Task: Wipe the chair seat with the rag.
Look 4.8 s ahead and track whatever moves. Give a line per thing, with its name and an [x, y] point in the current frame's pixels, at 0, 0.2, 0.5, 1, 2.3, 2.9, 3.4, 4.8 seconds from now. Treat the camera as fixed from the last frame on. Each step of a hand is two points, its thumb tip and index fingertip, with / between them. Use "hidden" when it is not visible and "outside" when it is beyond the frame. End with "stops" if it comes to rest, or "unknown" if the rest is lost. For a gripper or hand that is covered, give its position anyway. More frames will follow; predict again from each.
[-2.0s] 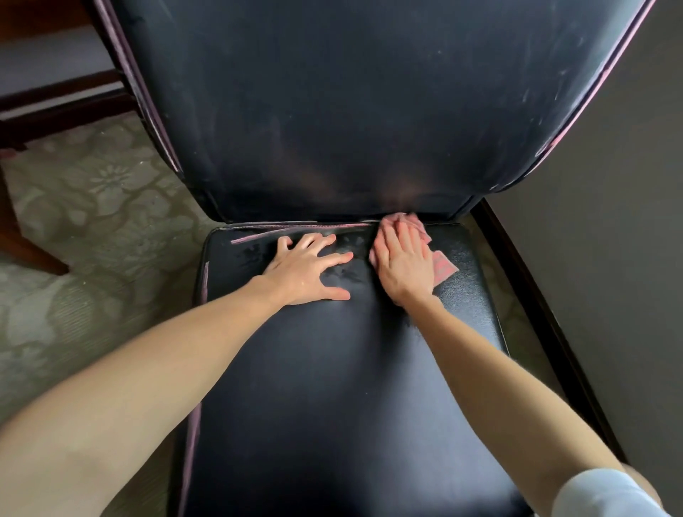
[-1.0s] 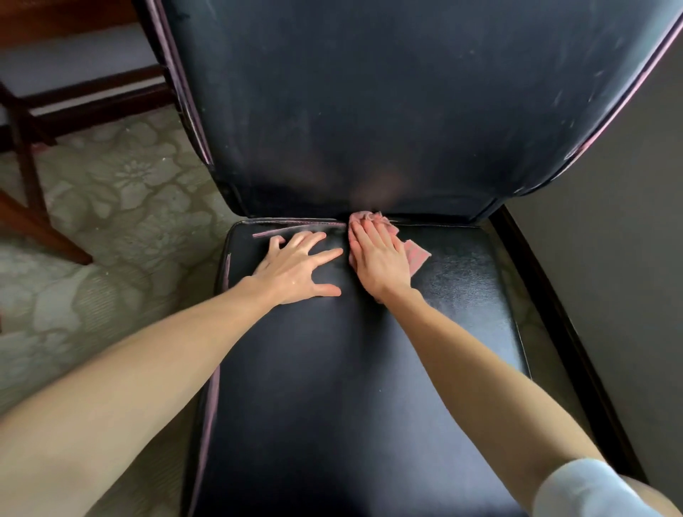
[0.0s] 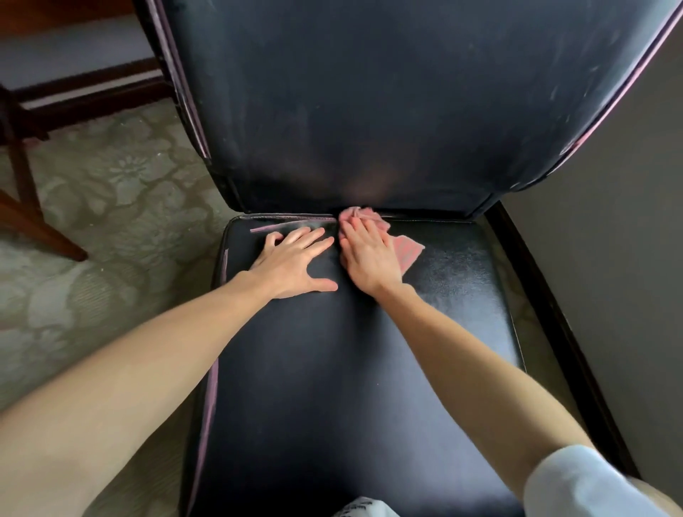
pink rag: [378, 242] [409, 245] [377, 240] [422, 246] [364, 240] [481, 259] [446, 250] [314, 243]
left hand: [338, 282]/[331, 233] [325, 283]/[318, 233] [324, 283]/[314, 235] [324, 283]/[315, 237] [324, 283]/[316, 236] [370, 292]/[371, 233] [328, 282]/[319, 230] [294, 276]/[283, 246]
right hand: [345, 241]/[346, 226] [375, 247]/[376, 229] [344, 237]/[343, 221] [389, 242]/[391, 233] [332, 238]/[329, 222] [452, 243]/[452, 235] [416, 245]/[414, 226] [292, 234]/[284, 218]

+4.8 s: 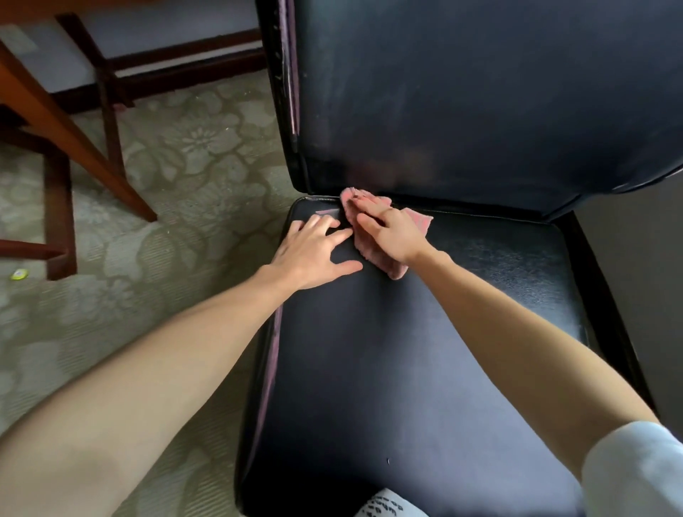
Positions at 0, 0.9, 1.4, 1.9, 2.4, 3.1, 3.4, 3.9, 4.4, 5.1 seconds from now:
pink rag: [381, 229] [335, 218] [324, 215] [335, 218] [358, 218] [365, 221] [353, 213] [430, 218] [493, 236] [512, 248]
left hand: [359, 260]/[349, 228] [339, 218]/[342, 198] [323, 214]/[328, 193] [336, 220]/[342, 198] [365, 217]/[368, 197] [364, 227]/[361, 194] [351, 243]/[327, 195] [379, 250]/[366, 194] [397, 251]/[385, 202] [407, 247]/[393, 209]
right hand: [361, 218]/[353, 200] [402, 237]/[411, 212] [404, 236]/[413, 213] [403, 239]/[413, 214] [403, 240]/[412, 216] [402, 233]/[408, 210] [354, 230]/[348, 207] [392, 221]/[387, 195] [435, 230]/[436, 208] [450, 224]/[450, 210]

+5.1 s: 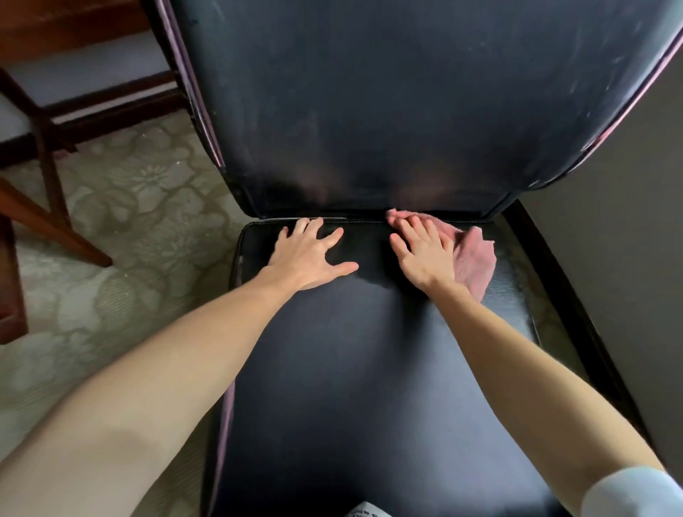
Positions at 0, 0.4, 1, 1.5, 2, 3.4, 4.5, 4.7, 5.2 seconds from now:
pink rag: [454, 249] [484, 252] [412, 252] [381, 251] [286, 245] [260, 272] [236, 311] [238, 315] [241, 299]
left hand: [354, 263]/[338, 227] [352, 258]/[340, 225] [350, 248]/[340, 217] [375, 255]/[377, 226] [269, 241]/[272, 216] [255, 282]/[244, 248] [253, 319]/[243, 290] [252, 326]/[247, 301] [244, 310]/[245, 291]
right hand: [393, 235]/[393, 220] [439, 237]/[436, 221] [374, 227]/[362, 216] [413, 244]/[406, 227] [320, 251]/[318, 231] [291, 309]/[302, 267] [288, 317]/[292, 286] [285, 325]/[289, 288] [286, 313]/[296, 278]

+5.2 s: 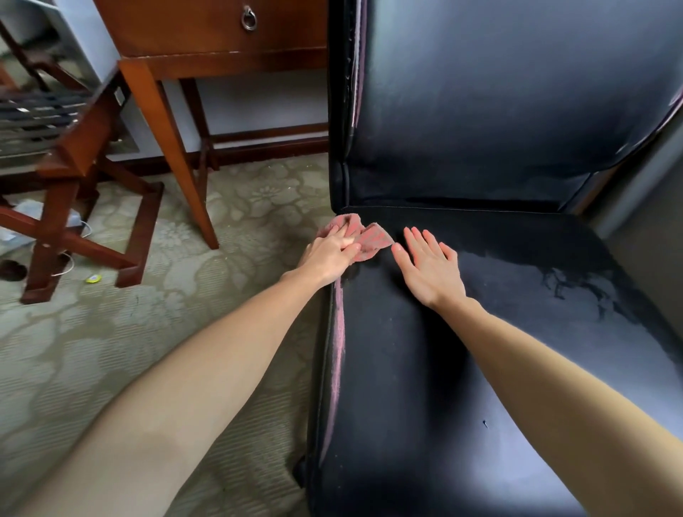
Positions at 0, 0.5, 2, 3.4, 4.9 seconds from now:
pink rag: [354, 237] [350, 275] [350, 295] [333, 375] [352, 320]
left hand: [357, 242]/[357, 235] [365, 268]/[347, 251] [358, 285]/[356, 261] [338, 366]/[347, 324] [358, 314]/[355, 284]
right hand: [397, 248]/[405, 230] [398, 279]/[411, 246] [400, 284]/[403, 270] [397, 304]/[406, 279] [402, 359]/[403, 330]

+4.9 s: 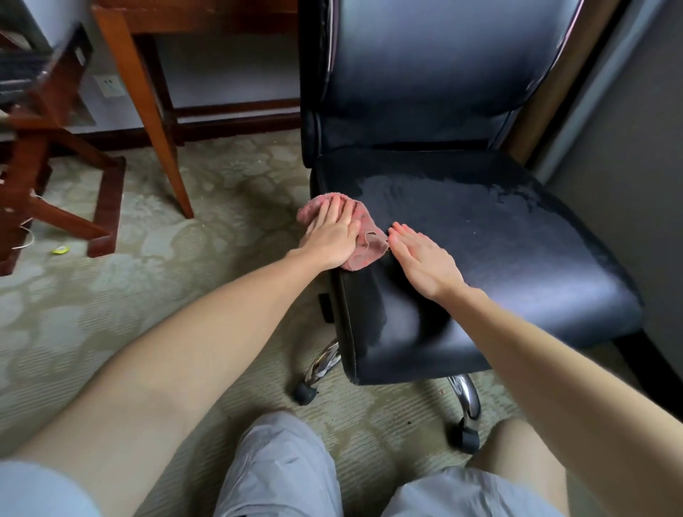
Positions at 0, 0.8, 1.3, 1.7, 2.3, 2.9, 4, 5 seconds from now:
pink rag: [347, 228] [339, 200] [343, 226] [334, 192] [336, 177] [342, 204] [342, 206] [343, 214]
left hand: [353, 219]/[347, 200] [340, 185]/[332, 170] [346, 211]/[339, 196] [331, 185]/[326, 167] [333, 166]/[334, 152] [355, 196]/[356, 179] [357, 203]/[356, 183] [353, 206]/[348, 187]
right hand: [392, 240]/[390, 227] [378, 186]/[377, 182] [381, 190]/[379, 186] [379, 187]/[377, 184] [386, 184]/[382, 173] [390, 180]/[384, 174] [375, 187]/[379, 208] [379, 192]/[366, 208]

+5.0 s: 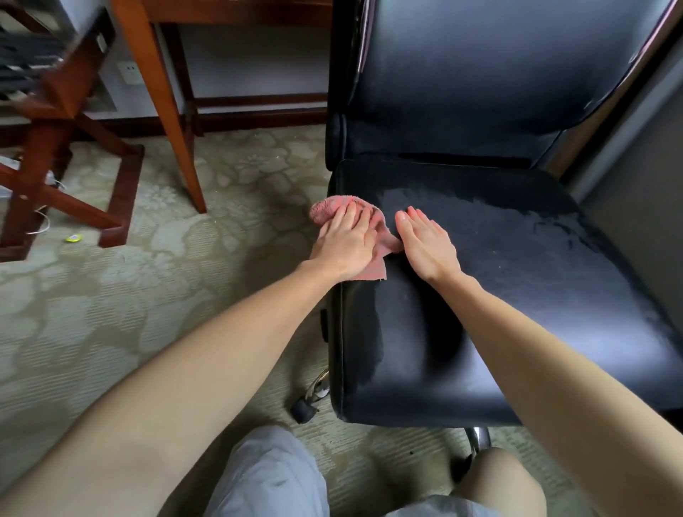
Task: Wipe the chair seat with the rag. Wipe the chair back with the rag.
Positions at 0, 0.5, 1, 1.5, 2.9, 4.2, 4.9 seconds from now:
pink rag: [356, 235] [357, 243] [340, 235] [362, 225] [536, 146] outside outside
left hand: [368, 227]/[364, 204] [376, 233]/[359, 197] [338, 249]/[321, 208] [328, 243]/[314, 199] [469, 55]/[432, 19] outside outside
right hand: [398, 215]/[382, 230] [396, 224]/[412, 197] [379, 222]/[374, 223] [345, 219]/[354, 192] [556, 88]/[529, 105] outside outside

